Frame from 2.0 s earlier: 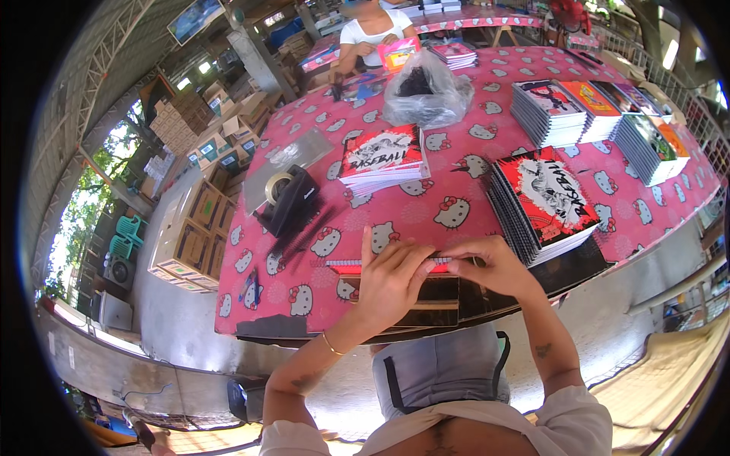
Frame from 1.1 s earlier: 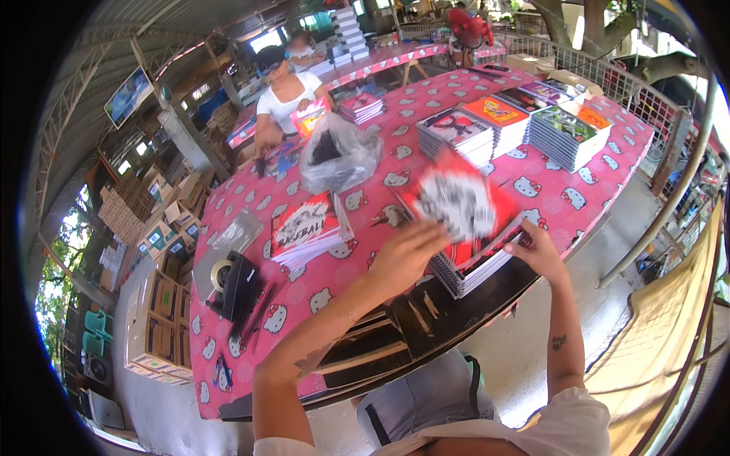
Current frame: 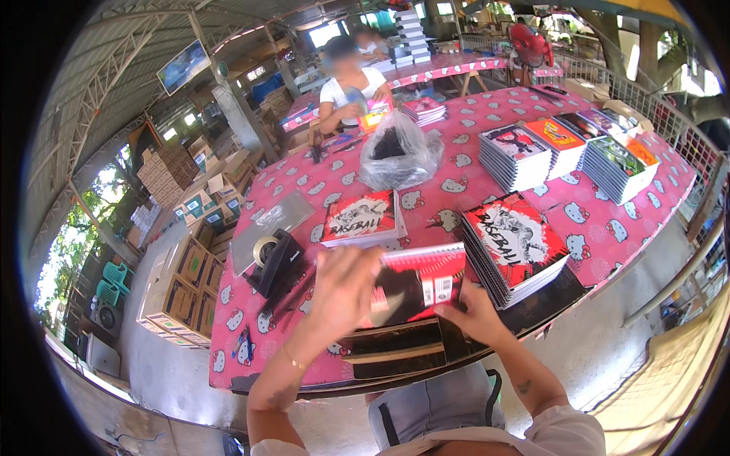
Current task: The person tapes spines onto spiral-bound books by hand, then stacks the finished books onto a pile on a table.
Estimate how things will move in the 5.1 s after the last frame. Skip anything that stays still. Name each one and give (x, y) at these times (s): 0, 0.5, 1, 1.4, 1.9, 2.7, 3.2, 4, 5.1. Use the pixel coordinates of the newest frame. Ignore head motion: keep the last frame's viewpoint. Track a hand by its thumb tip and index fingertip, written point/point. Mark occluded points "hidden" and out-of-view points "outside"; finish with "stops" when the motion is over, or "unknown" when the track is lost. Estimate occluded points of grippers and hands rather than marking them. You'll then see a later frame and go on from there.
red Baseball notebook: (401, 285) (381, 307) (414, 309) (393, 316) (403, 309) (395, 313) (400, 312) (401, 313) (386, 316)
black spiral coil: hidden hidden hidden hidden (305, 336) (301, 331) (316, 323) (337, 316) (357, 321)
left hand: (369, 274)/(380, 256) (352, 309)/(357, 290) (336, 308)/(326, 295) (296, 284)/(293, 277) (338, 328)/(337, 323) (350, 324)/(342, 312) (387, 351)/(351, 325) (397, 342)/(373, 305) (414, 340)/(393, 302)
right hand: (436, 308)/(440, 280) (412, 325)/(415, 295) (438, 312)/(442, 293) (422, 307)/(426, 274) (358, 318)/(360, 314) (369, 312)/(372, 305) (384, 318)/(383, 314) (403, 314)/(394, 300) (413, 318)/(412, 308)

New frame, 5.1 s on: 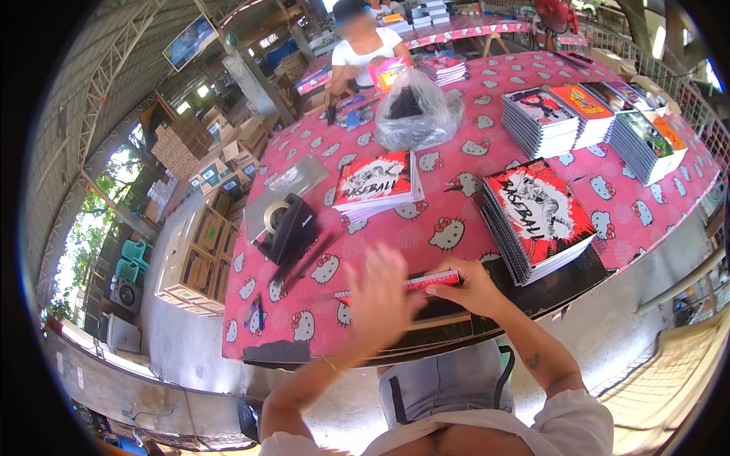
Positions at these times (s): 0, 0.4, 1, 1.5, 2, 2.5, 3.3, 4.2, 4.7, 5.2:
red Baseball notebook: (401, 286) (394, 288) (384, 287) (386, 287) (383, 291) (545, 164) (545, 207) stops
red Baseball notebook: (373, 179) (373, 179) (373, 179) (373, 179) (373, 179) (373, 179) (380, 176) (410, 268) (423, 278) (405, 285)
black spiral coil: (371, 290) (374, 284) (376, 280) (380, 283) (381, 283) (570, 178) (507, 224) hidden hidden hidden
left hand: (430, 312)/(410, 270) (437, 311)/(412, 265) (445, 324)/(418, 277) (440, 309)/(419, 267) (421, 288)/(419, 277) (541, 169)/(517, 99) (377, 191)/(380, 177) (400, 270)/(409, 254) (365, 297)/(360, 283) (322, 248)/(318, 245)
right hand: (430, 289)/(429, 279) (435, 292)/(428, 276) (426, 291)/(427, 283) (434, 289)/(439, 282) (431, 278)/(441, 268) (533, 266)/(566, 200) (510, 256)/(527, 222) (442, 293)/(449, 276) (449, 284)/(459, 252) (424, 293)/(426, 264)

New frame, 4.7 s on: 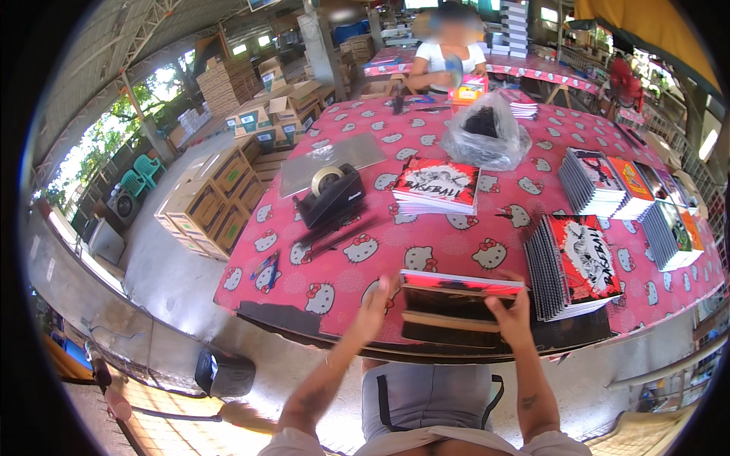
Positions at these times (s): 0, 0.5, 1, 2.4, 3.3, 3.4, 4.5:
black spiral coil: hidden (340, 240) (359, 281) (382, 272) (409, 272) (408, 272) (426, 280)
left hand: (392, 288)/(389, 273) (364, 227)/(361, 223) (396, 289)/(397, 279) (436, 293)/(411, 249) (451, 305)/(440, 262) (451, 327)/(447, 286) (468, 308)/(459, 261)
right hand: (485, 298)/(499, 272) (473, 299)/(487, 273) (422, 283)/(420, 275) (448, 282)/(446, 274) (469, 287)/(464, 274) (468, 287)/(463, 273) (475, 297)/(476, 282)

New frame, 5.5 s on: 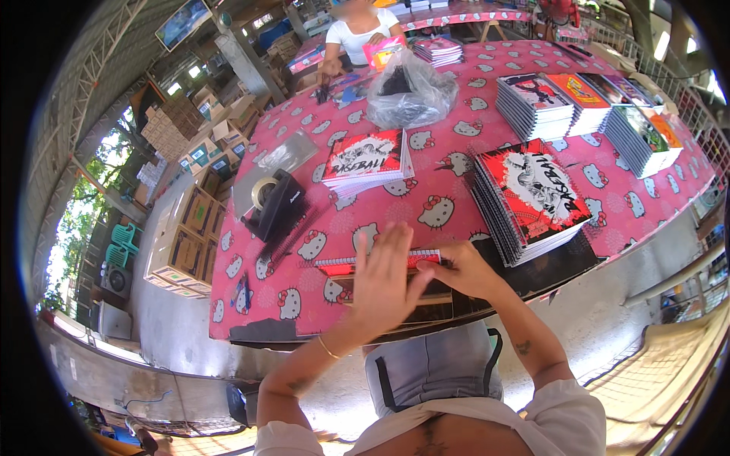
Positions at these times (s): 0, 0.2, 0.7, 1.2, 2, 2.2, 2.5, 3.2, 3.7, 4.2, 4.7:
red Baseball notebook: (380, 264) (378, 266) (383, 265) (533, 186) stops
red Baseball notebook: (364, 156) (364, 156) (364, 156) (364, 156) (406, 220) (412, 242) (394, 256) (424, 256) (428, 250) stops
black spiral coil: (376, 258) (377, 259) (382, 258) (495, 199) hidden hidden hidden hidden hidden hidden hidden
black spiral coil: hidden hidden hidden hidden hidden hidden hidden hidden (290, 240) (308, 279) (307, 278)
left hand: (429, 275)/(409, 230) (415, 255)/(412, 251) (394, 260)/(400, 245) (495, 218)/(522, 210) (388, 189)/(390, 178) (399, 229)/(406, 214) (393, 262)/(398, 244) (310, 219)/(305, 213) (309, 225)/(304, 210) (345, 278)/(344, 265) (341, 268)/(336, 258)
right hand: (424, 268)/(420, 254) (440, 248)/(435, 240) (433, 254)/(442, 242) (565, 229)/(576, 190) (454, 244)/(463, 213) (445, 263)/(449, 243) (430, 270)/(435, 242) (447, 257)/(465, 216) (370, 265)/(368, 256) (364, 267)/(367, 263) (365, 272)/(368, 265)

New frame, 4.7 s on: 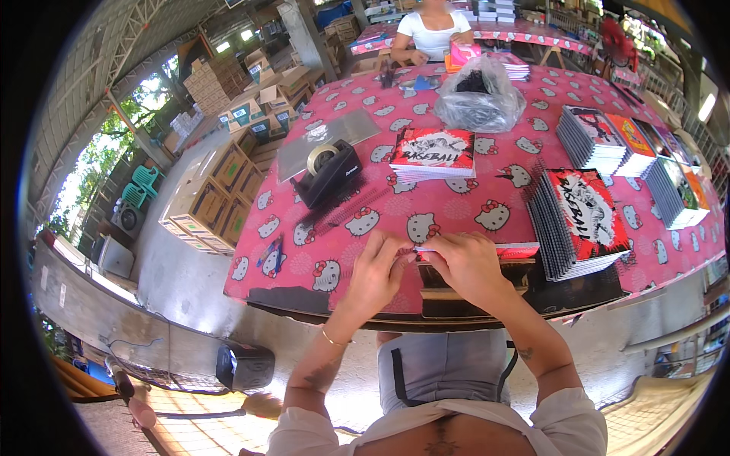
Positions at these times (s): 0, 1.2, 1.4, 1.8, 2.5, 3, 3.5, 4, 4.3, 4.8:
red Baseball notebook: (479, 251) (481, 249) (467, 258) (465, 254) (468, 251) (463, 255) (444, 258) (434, 256) stops
black spiral coil: (365, 251) (383, 243) (372, 252) (382, 252) (396, 245) (406, 249) (408, 252) (424, 248) (431, 246) (434, 248)
left hand: (403, 248)/(401, 237) (440, 270)/(411, 225) (442, 289)/(423, 246) (451, 285)/(438, 234) (463, 285)/(447, 233) (461, 285)/(448, 236) (466, 320)/(460, 271) (483, 296)/(473, 245) (488, 291)/(474, 239) (481, 255)/(478, 249)
right hand: (428, 257)/(432, 250) (460, 252)/(454, 244) (481, 252)/(476, 237) (479, 258)/(471, 242) (476, 261)/(471, 243) (481, 266)/(482, 252) (473, 264)/(478, 251) (481, 265)/(477, 252) (479, 267)/(476, 252) (499, 256)/(495, 247)

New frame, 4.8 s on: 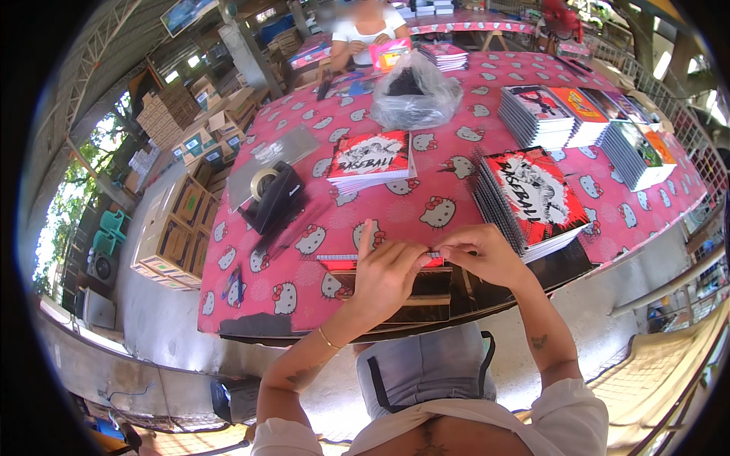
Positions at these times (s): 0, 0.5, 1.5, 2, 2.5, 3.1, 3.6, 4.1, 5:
red Baseball notebook: (381, 261) (386, 262) (540, 189) stops
red Baseball notebook: (371, 155) (371, 155) (371, 155) (382, 150) (412, 189) (399, 261) (419, 253) stops
black spiral coil: (376, 256) (386, 256) (511, 203) hidden hidden hidden hidden hidden hidden
black spiral coil: hidden hidden hidden hidden hidden hidden (296, 230) (313, 275) (311, 268)
left hand: (425, 257)/(421, 250) (408, 258)/(407, 245) (497, 139)/(490, 119) (365, 174)/(367, 163) (374, 165)/(381, 149) (361, 264)/(347, 236) (324, 209)/(320, 200) (345, 266)/(343, 256) (343, 257)/(340, 260)
right hand: (444, 254)/(440, 246) (435, 255)/(444, 235) (532, 218)/(536, 200) (481, 250)/(487, 224) (462, 237)/(486, 195) (430, 270)/(440, 234) (443, 261)/(455, 225) (380, 261)/(372, 254) (365, 262)/(371, 257)

